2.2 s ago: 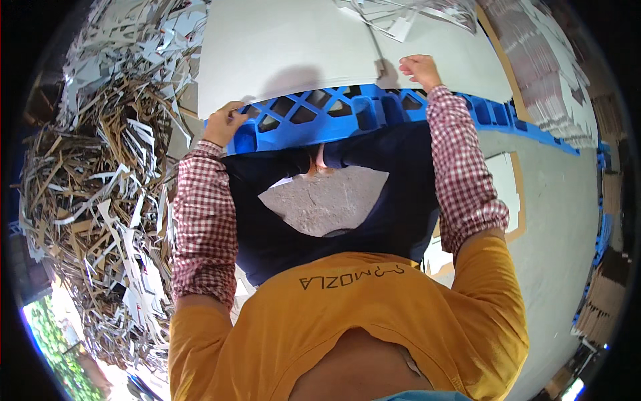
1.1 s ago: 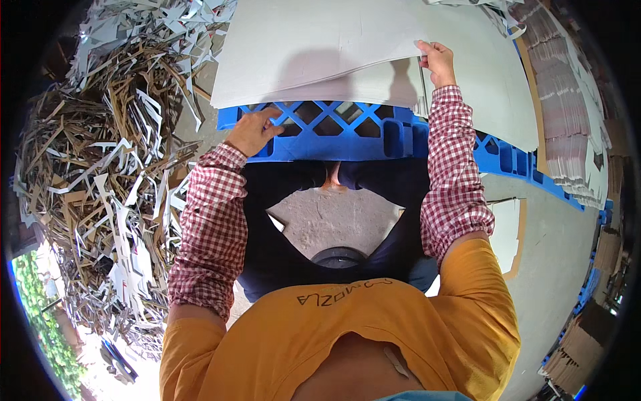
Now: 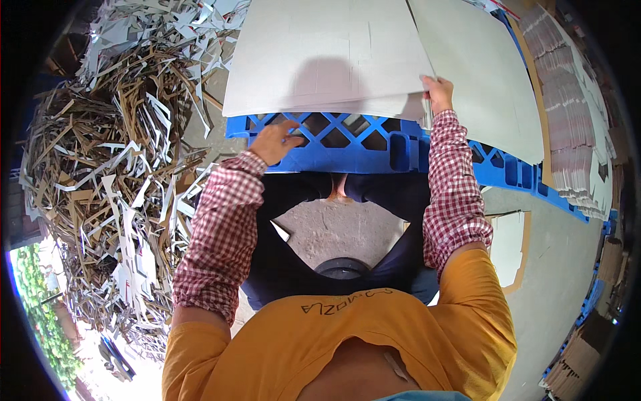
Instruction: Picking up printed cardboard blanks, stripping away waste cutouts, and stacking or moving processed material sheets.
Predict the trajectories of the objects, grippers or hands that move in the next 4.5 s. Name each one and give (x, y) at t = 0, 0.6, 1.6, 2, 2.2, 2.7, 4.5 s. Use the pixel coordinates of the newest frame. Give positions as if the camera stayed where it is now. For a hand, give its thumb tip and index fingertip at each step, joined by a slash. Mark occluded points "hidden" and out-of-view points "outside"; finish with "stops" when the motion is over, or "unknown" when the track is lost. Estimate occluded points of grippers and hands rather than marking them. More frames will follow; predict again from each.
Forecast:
bunch of die-cut cardboard sheets: (325, 48) (332, 25) (303, 82) (299, 122) (291, 126) (272, 114) (240, 96)
bunch of cardboard waste strips: hidden hidden hidden hidden hidden (361, 155) (328, 143)
left hand: (299, 140)/(295, 126) (286, 54)/(293, 55) (235, 132)/(229, 122) (237, 217)/(249, 215) (321, 116)/(328, 115) (341, 146)/(345, 135) (334, 20)/(314, 15)
right hand: (422, 77)/(425, 82) (430, 74)/(431, 78) (405, 119)/(406, 134) (396, 125)/(396, 133) (398, 120)/(390, 126) (354, 138)/(343, 133) (310, 138)/(309, 132)

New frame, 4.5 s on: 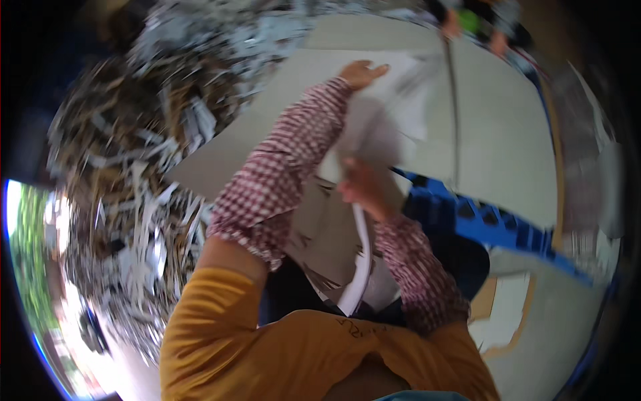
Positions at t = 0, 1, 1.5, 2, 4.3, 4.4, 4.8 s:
bunch of die-cut cardboard sheets: (285, 130) (306, 156) (272, 182) (283, 194) (296, 166) (310, 158) (313, 147)
bundle of printed cardboard blanks: hidden hidden (306, 133) (305, 135) hidden (501, 244) (523, 205)
bunch of cardboard waste strips: (358, 190) (240, 170) (252, 172) (273, 188) (340, 227) (349, 212) (349, 205)
left hand: (380, 76)/(363, 67) (253, 136)/(261, 134) (243, 72)/(218, 61) (267, 106)/(259, 101) (342, 254)/(347, 251) (348, 251)/(351, 251) (348, 238)/(351, 228)
right hand: (343, 183)/(343, 177) (371, 103)/(367, 86) (340, 150)/(331, 132) (330, 167)/(319, 150) unknown

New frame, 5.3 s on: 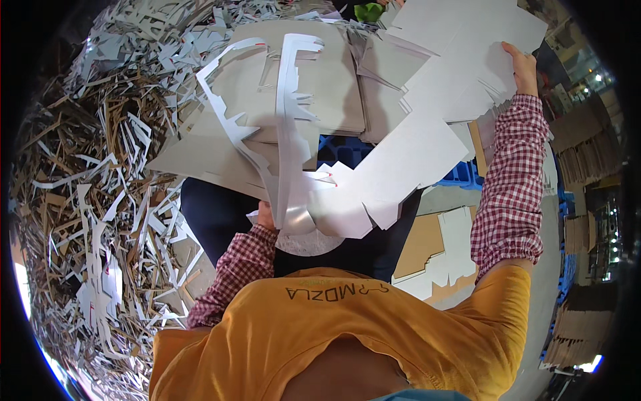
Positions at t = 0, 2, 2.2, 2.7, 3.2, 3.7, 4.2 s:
bunch of die-cut cardboard sheets: (250, 115) (452, 160) (452, 160) (452, 160) (271, 115) (258, 106) (268, 90)
bundle of printed cardboard blanks: (436, 115) (512, 231) (489, 256) (429, 268) (449, 241) stops
bunch of cardboard waste strips: (285, 135) (460, 259) (460, 259) (460, 259) (460, 259) (280, 107) (293, 76)
left hand: (281, 193)/(289, 186) (592, 100)/(576, 91) (579, 173)/(564, 174) (317, 65)/(311, 67) (171, 148)/(171, 159) (259, 137)/(254, 130) (212, 73)/(210, 88)
right hand: (504, 43)/(507, 43) (494, 247)/(483, 260) (491, 270)/(482, 280) (403, 295)/(403, 295) (430, 188)/(428, 184) (264, 160)/(268, 140) (301, 174)/(300, 163)

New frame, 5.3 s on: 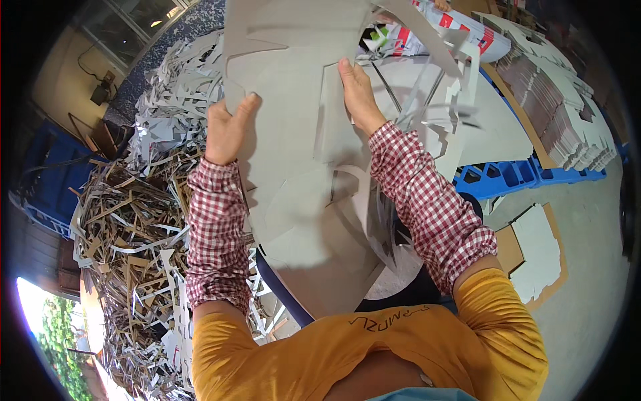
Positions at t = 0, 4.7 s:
bunch of die-cut cardboard sheets: (295, 150) (428, 66)
left hand: (255, 99)/(254, 102) (260, 200)/(258, 194)

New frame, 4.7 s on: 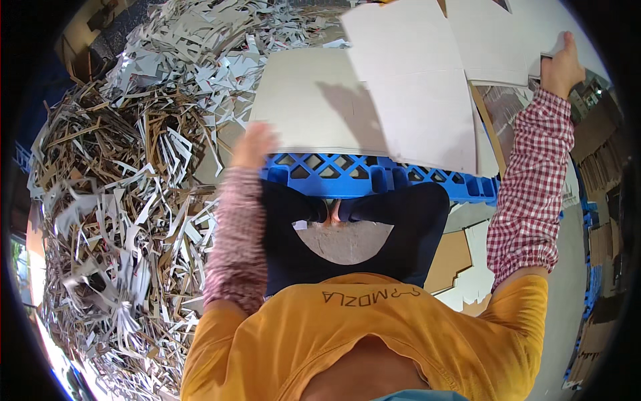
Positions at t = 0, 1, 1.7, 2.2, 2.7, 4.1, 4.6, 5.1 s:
bunch of die-cut cardboard sheets: (446, 70) (380, 142) (523, 215) (481, 299) (488, 242) stops
bunch of die-cut cardboard sheets: (311, 100) (311, 100) (311, 100) (311, 100) (311, 100) (325, 116) (328, 113) (326, 99)
left hand: (247, 142)/(246, 136) (293, 105)/(275, 119) unknown
right hand: (560, 32)/(560, 35) (457, 213)/(440, 214) (479, 279)/(477, 277) (446, 309)/(445, 314) (467, 276)/(464, 280) (396, 144)/(402, 142) (395, 122)/(398, 129) (395, 97)/(398, 102)

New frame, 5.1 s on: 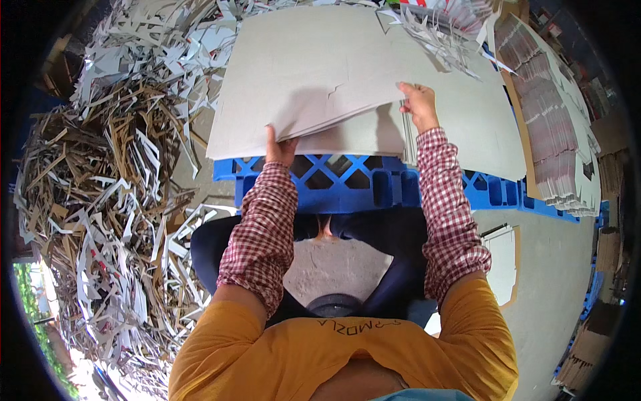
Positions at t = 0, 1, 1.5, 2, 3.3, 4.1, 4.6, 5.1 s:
bunch of die-cut cardboard sheets: (312, 70) (297, 111) (297, 173) (283, 171) (283, 157) (265, 145) (261, 142) (284, 162)
bunch of cardboard waste strips: hidden hidden hidden hidden (363, 190) (340, 184) (304, 178) (271, 96)
left hand: (270, 125)/(284, 121) (239, 156)/(238, 147) (263, 266)/(271, 261) (359, 170)/(362, 158) (354, 193)/(360, 172) (309, 93)/(311, 100) (345, 82)/(341, 67) (281, 97)/(293, 84)
right hand: (400, 83)/(404, 90) (400, 159)/(402, 171) (389, 179)/(400, 170) (380, 164)/(376, 170) (352, 153)/(344, 149) (328, 164)/(317, 153) (268, 203)/(262, 183) (343, 86)/(360, 79)

